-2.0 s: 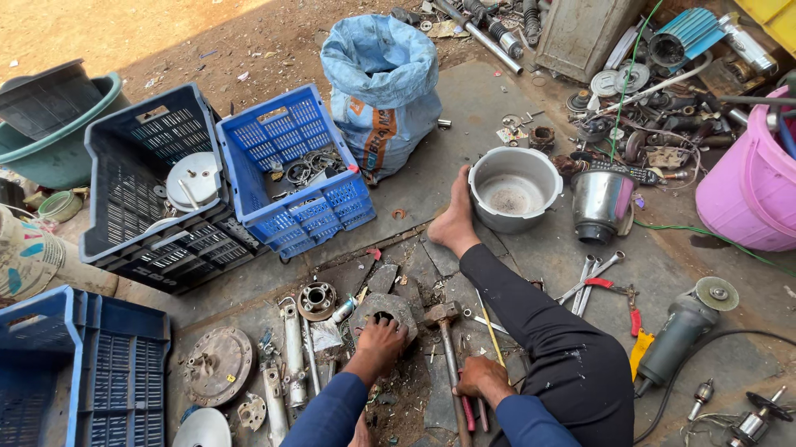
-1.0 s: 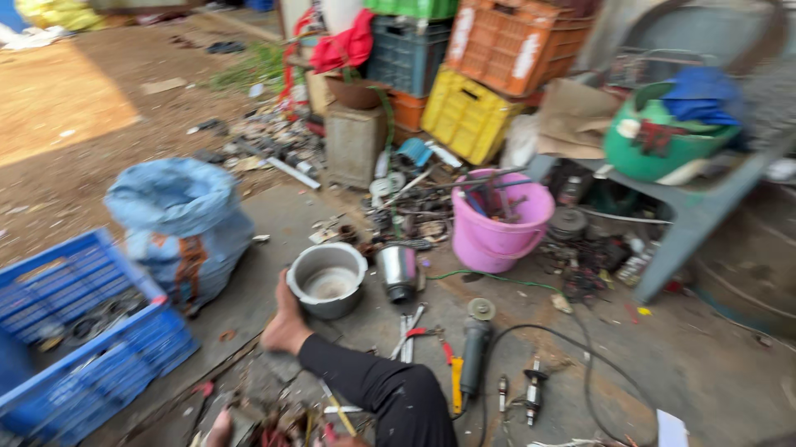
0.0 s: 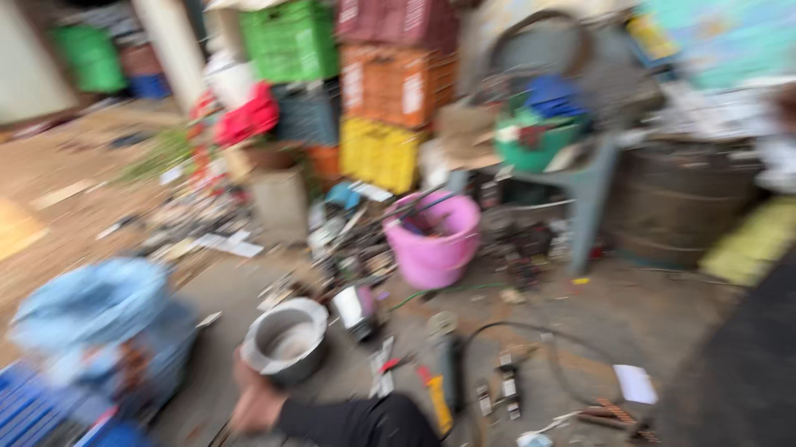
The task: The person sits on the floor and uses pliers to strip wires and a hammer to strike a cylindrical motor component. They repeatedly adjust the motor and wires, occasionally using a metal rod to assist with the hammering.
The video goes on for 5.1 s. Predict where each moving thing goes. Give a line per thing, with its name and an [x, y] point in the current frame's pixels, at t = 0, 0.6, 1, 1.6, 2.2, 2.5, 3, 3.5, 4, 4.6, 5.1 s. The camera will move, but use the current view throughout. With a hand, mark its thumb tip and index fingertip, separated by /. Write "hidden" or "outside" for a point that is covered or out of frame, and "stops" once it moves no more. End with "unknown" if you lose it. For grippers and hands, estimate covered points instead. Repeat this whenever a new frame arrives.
left hand: [347, 417]/[321, 375] outside outside outside outside outside outside outside outside outside outside
right hand: outside/[383, 428] outside outside outside outside outside outside outside outside outside outside

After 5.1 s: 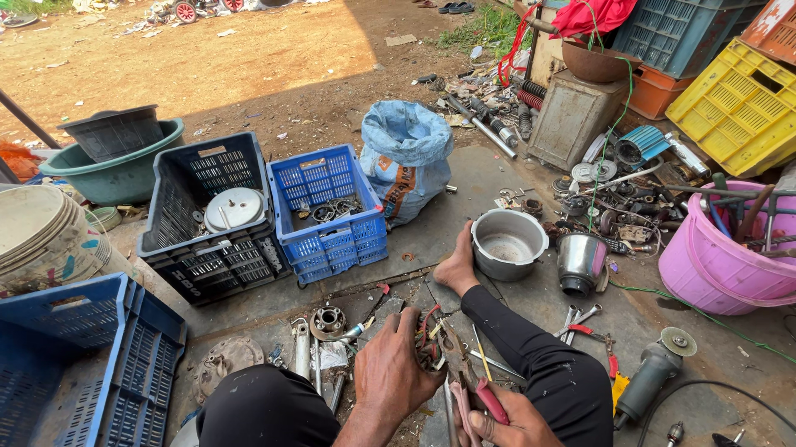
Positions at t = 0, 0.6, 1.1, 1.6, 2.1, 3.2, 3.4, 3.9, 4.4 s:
motor stator with colored wires: [429, 345] [455, 352] [420, 341] [410, 340] [423, 356] [430, 360] [428, 360] [429, 363] [434, 366]
red-handled pliers: [473, 389] [521, 365] [497, 376] [475, 411] [490, 396] [489, 389] [495, 389] [485, 395] [473, 398]
left hand: [437, 360]/[414, 312] [476, 382]/[440, 335] [444, 365]/[409, 313] [433, 358]/[393, 310] [428, 372]/[409, 319] [436, 385]/[421, 329] [443, 393]/[422, 327] [448, 392]/[418, 326] [450, 398]/[423, 331]
right hand: [470, 415]/[455, 400] [537, 407]/[495, 372] [502, 412]/[478, 378] [489, 446]/[476, 407] [500, 431]/[495, 389] [492, 422]/[480, 400] [499, 424]/[488, 405] [508, 416]/[492, 363] [479, 428]/[472, 376]

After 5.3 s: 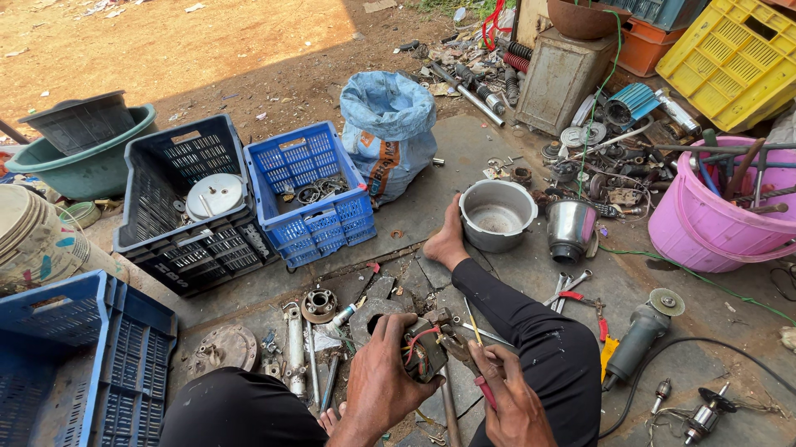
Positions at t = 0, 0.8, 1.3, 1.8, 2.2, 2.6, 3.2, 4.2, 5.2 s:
motor stator with colored wires: [423, 351] [421, 351] [424, 340] [415, 337] [404, 335] [398, 336] [400, 358] [369, 342] [371, 310]
red-handled pliers: [476, 371] [471, 369] [465, 365] [457, 386] [443, 387] [442, 375] [455, 392] [450, 366] [467, 371]
left hand: [441, 386]/[413, 318] [427, 378]/[409, 317] [450, 365]/[406, 311] [447, 366]/[409, 304] [433, 363]/[395, 295] [437, 365]/[386, 296] [437, 401]/[409, 321] [338, 333]/[352, 309] [334, 309]/[376, 296]
right hand: [491, 395]/[470, 337] [478, 390]/[470, 336] [451, 377]/[446, 380] [456, 396]/[436, 404] [441, 408]/[419, 409] [439, 397]/[425, 408] [451, 419]/[436, 414] [442, 389]/[434, 372] [461, 395]/[451, 379]

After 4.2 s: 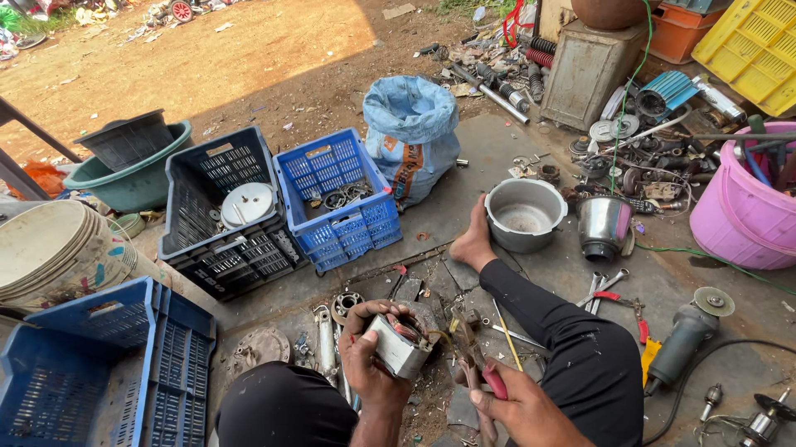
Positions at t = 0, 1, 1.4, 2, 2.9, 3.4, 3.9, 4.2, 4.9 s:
motor stator with colored wires: [400, 344] [401, 313] [420, 324] [428, 342] [435, 358] [443, 372] [443, 366] [440, 369] [436, 358]
red-handled pliers: [481, 369] [498, 374] [500, 380] [495, 383] [517, 370] [524, 376] [537, 379] [522, 404] [512, 391]
left hand: [371, 335]/[383, 311] [365, 312]/[405, 299] [405, 327]/[420, 301] [422, 334]/[437, 317] [434, 348]/[443, 329] [439, 361]/[443, 332] [432, 346]/[450, 333] [435, 347]/[449, 335] [442, 344]/[443, 334]
right hand: [474, 392]/[464, 375] [493, 399]/[482, 382] [498, 405]/[489, 369] [497, 410]/[493, 379] [526, 382]/[516, 320] [534, 387]/[515, 328] [538, 395]/[518, 346] [523, 425]/[512, 381] [505, 423]/[503, 373]

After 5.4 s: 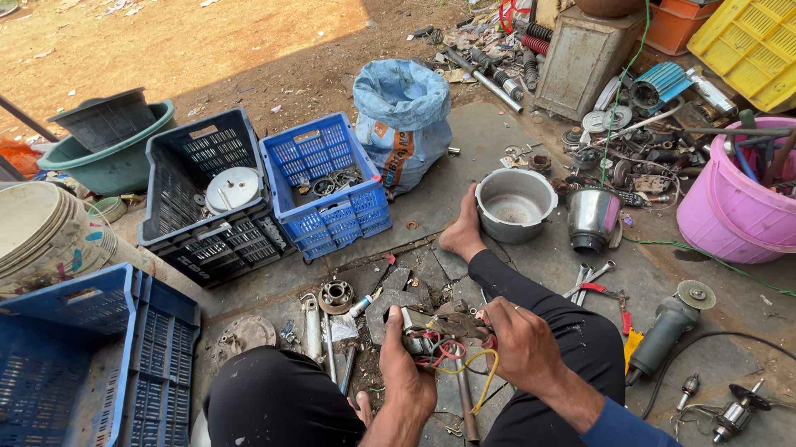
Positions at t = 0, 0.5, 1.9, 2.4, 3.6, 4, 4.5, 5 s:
motor stator with colored wires: [423, 338] [424, 343] [443, 349] [422, 352] [438, 363] [420, 341] [412, 329] [412, 336]
red-handled pliers: [485, 333] [494, 338] [502, 334] [529, 353] [501, 385] [505, 385] [635, 352] [475, 386]
left hand: [391, 312]/[410, 316] [401, 327]/[415, 326] [425, 329]/[438, 337] [424, 348]/[425, 332] [452, 359]/[428, 343] [399, 345]/[412, 321] [379, 329]/[415, 327] [374, 330]/[430, 321]
right hand: [490, 339]/[490, 318] [514, 352]/[483, 305] [512, 340]/[514, 322] [521, 369]/[517, 348] [490, 400]/[483, 403] [497, 397]/[482, 384] [557, 368]/[564, 328] [491, 400]/[496, 372]

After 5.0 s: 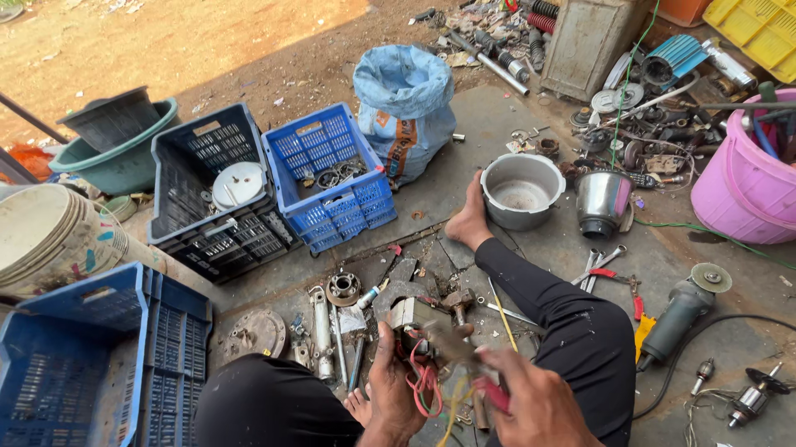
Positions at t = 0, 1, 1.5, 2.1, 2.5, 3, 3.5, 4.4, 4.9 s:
motor stator with colored wires: [415, 325] [438, 345] [456, 335] [431, 351] [440, 331] [462, 324] [465, 316] [435, 325] [419, 308]
red-handled pliers: [480, 375] [513, 329] [516, 342] [464, 358] [487, 313] [507, 296] [503, 298] [460, 318] [442, 310]
left hand: [378, 319]/[434, 310] [387, 325]/[438, 313] [395, 331]/[444, 316] [383, 321]/[422, 327] [421, 322]/[435, 312] [465, 353]/[436, 317] [435, 344]/[423, 307] [411, 352]/[394, 328] [434, 323]/[412, 303]
right hand: [496, 389]/[502, 362] [485, 352]/[495, 329] [460, 368]/[481, 327] [425, 400]/[458, 325] [442, 348]/[457, 309] [491, 311]/[478, 311] [487, 300]/[479, 313] [445, 319]/[448, 331] [430, 316]/[436, 326]

